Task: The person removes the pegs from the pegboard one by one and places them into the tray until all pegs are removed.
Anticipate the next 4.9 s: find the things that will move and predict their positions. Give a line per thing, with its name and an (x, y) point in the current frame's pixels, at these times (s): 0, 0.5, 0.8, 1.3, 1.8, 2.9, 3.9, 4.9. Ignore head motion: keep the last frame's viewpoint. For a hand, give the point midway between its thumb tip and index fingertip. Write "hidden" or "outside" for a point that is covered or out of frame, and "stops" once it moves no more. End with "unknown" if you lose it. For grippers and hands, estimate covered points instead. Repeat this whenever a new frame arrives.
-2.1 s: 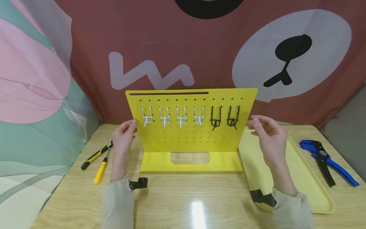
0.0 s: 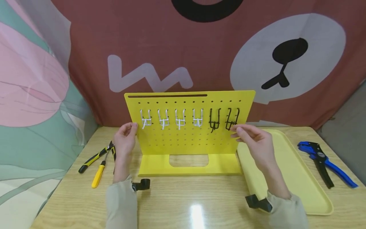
black wire peg hook: (232, 121) (235, 123) (236, 126) (246, 134) (253, 139) (249, 147) stops
right hand: (238, 128) (244, 127) (249, 126) (261, 129) (263, 133) (257, 137) (255, 132) (223, 132)

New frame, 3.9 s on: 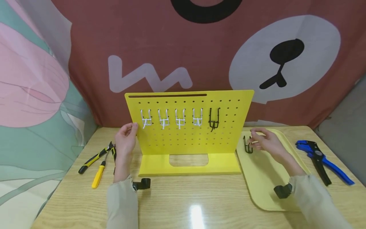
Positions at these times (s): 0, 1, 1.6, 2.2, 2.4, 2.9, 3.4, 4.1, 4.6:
black wire peg hook: (214, 121) (214, 121) (214, 119) (215, 119) (213, 119) (212, 120) (213, 127) (227, 136) (243, 138)
right hand: (254, 131) (222, 131) (211, 130) (211, 131) (211, 131) (216, 131) (223, 131) (240, 134) (256, 133)

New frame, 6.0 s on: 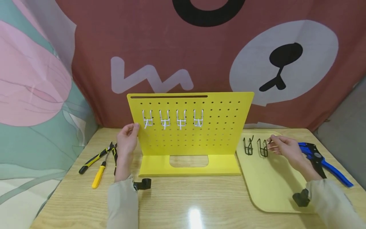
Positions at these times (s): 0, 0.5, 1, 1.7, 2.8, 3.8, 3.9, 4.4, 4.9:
white wire peg hook: (198, 120) (198, 120) (198, 120) (198, 120) (198, 120) (198, 119) (198, 119) (201, 118) (207, 133)
right hand: (272, 139) (268, 140) (269, 134) (234, 132) (200, 126) (199, 126) (198, 128) (202, 128) (215, 132)

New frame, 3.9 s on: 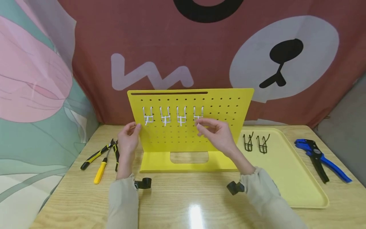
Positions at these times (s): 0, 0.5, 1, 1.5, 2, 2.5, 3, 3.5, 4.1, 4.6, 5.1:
white wire peg hook: (198, 116) (200, 115) (207, 129) (221, 144) (242, 150) (271, 152) (279, 153) (277, 151) (273, 148) stops
right hand: (198, 124) (202, 124) (214, 128) (231, 138) (251, 143) (280, 144) (289, 144) (286, 143) (280, 140) (284, 134) (258, 129)

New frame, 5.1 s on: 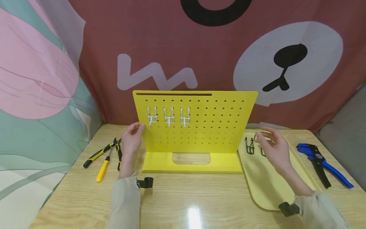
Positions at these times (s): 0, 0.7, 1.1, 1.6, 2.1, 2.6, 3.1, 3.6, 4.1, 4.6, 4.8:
white wire peg hook: (185, 118) (185, 118) (185, 118) (185, 117) (185, 117) (185, 119) (186, 128) (202, 142) (229, 149) (249, 162) (254, 166)
right hand: (261, 131) (202, 132) (190, 124) (184, 123) (184, 125) (185, 127) (193, 128) (210, 136) (237, 144) (255, 156) (260, 159)

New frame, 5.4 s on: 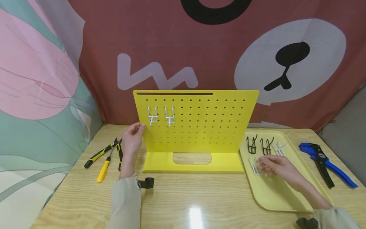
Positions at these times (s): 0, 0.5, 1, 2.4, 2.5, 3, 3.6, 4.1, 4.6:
white wire peg hook: (170, 117) (170, 117) (170, 117) (170, 117) (170, 117) (169, 116) (168, 117) (165, 136) (182, 145)
right hand: (263, 160) (262, 157) (248, 150) (168, 124) (166, 124) (167, 123) (167, 128) (172, 132) (187, 143)

